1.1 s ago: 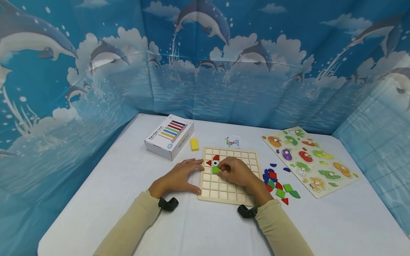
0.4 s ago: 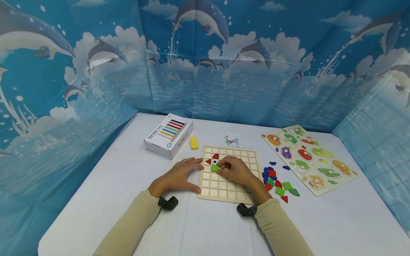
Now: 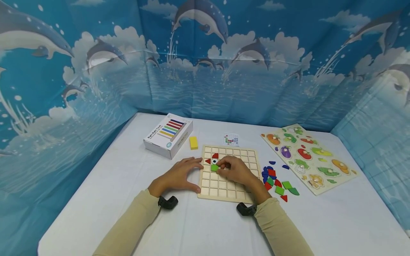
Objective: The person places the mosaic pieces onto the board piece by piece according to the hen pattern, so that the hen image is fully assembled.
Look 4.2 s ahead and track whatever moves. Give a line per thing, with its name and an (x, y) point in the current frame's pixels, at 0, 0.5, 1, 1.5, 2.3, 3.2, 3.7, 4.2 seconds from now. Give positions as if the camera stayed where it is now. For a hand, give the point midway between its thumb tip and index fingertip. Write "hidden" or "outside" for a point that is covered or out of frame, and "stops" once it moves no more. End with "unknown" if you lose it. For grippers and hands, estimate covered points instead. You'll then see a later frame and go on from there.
right hand: (223, 169) (223, 169) (223, 170) (223, 169) (223, 169) (291, 182) stops

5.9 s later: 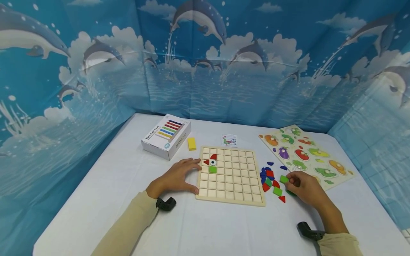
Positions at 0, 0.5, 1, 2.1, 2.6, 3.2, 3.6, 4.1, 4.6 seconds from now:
light green square tile: (284, 179) (275, 172) (247, 165) (215, 175) stops
right hand: (291, 183) (282, 174) (254, 166) (222, 176) (221, 177) (221, 177) (221, 178) (220, 173) (221, 172)

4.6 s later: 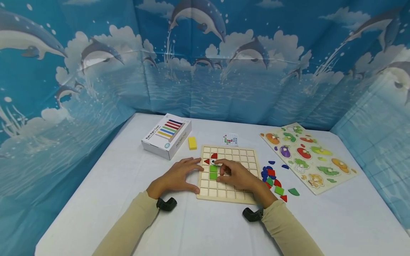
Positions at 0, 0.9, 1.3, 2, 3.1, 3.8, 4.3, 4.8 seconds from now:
dark green quarter-circle tile: (293, 191) (293, 191) (293, 191) (293, 191) (291, 188) (289, 187) (280, 177) (248, 168)
right hand: (222, 172) (227, 172) (271, 175) (298, 192) (298, 191) (297, 189) (288, 180) (257, 170)

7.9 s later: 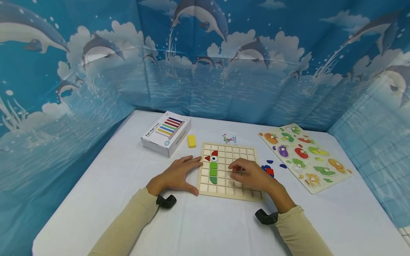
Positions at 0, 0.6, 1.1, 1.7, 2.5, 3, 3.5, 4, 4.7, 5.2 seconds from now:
light green square tile: hidden hidden (277, 188) (277, 187) (278, 186) (277, 182) (265, 176) (247, 171) (225, 177) (221, 181)
right hand: (236, 173) (270, 181) (283, 189) (284, 190) (284, 190) (284, 186) (273, 179) (254, 174) (232, 179) (229, 182)

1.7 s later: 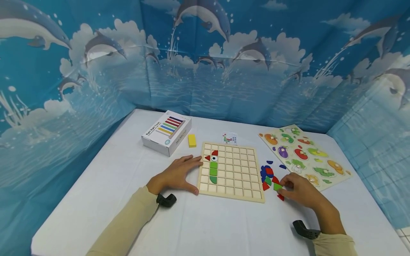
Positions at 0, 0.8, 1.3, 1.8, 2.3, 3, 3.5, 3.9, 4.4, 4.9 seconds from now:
light green square tile: (277, 187) (278, 187) (277, 183) (265, 176) (248, 171) (225, 177) (221, 180) stops
right hand: (284, 190) (284, 190) (284, 186) (273, 180) (255, 175) (233, 179) (229, 182) stops

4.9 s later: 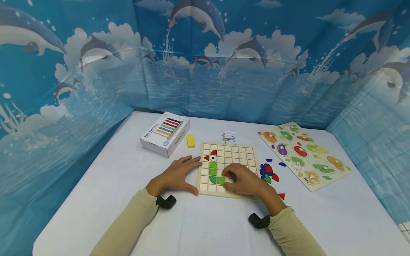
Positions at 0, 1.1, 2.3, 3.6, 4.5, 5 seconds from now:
dark green quarter-circle tile: (268, 179) (268, 180) (270, 182) (248, 178) (229, 181) (228, 180)
right hand: (229, 181) (274, 181) (275, 184) (253, 181) (235, 182) (235, 181)

